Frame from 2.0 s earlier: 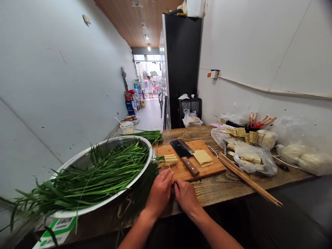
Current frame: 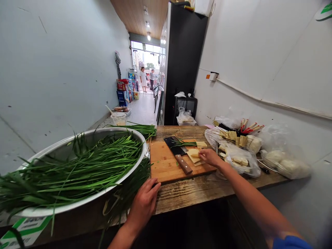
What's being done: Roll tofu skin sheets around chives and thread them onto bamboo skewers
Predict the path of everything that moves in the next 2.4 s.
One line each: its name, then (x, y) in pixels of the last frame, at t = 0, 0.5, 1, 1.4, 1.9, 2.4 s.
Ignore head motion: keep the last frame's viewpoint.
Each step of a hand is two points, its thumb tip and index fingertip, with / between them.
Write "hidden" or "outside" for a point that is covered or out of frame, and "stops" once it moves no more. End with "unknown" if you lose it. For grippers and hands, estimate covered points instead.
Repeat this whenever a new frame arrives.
square tofu skin sheet: (179, 146) (170, 142) (165, 165) (165, 165) (159, 171) hidden
left hand: (156, 192)/(162, 184) (155, 193)/(162, 185) (151, 204)/(160, 195) (149, 209)/(157, 200) (107, 186)/(118, 180) (103, 169)/(105, 170)

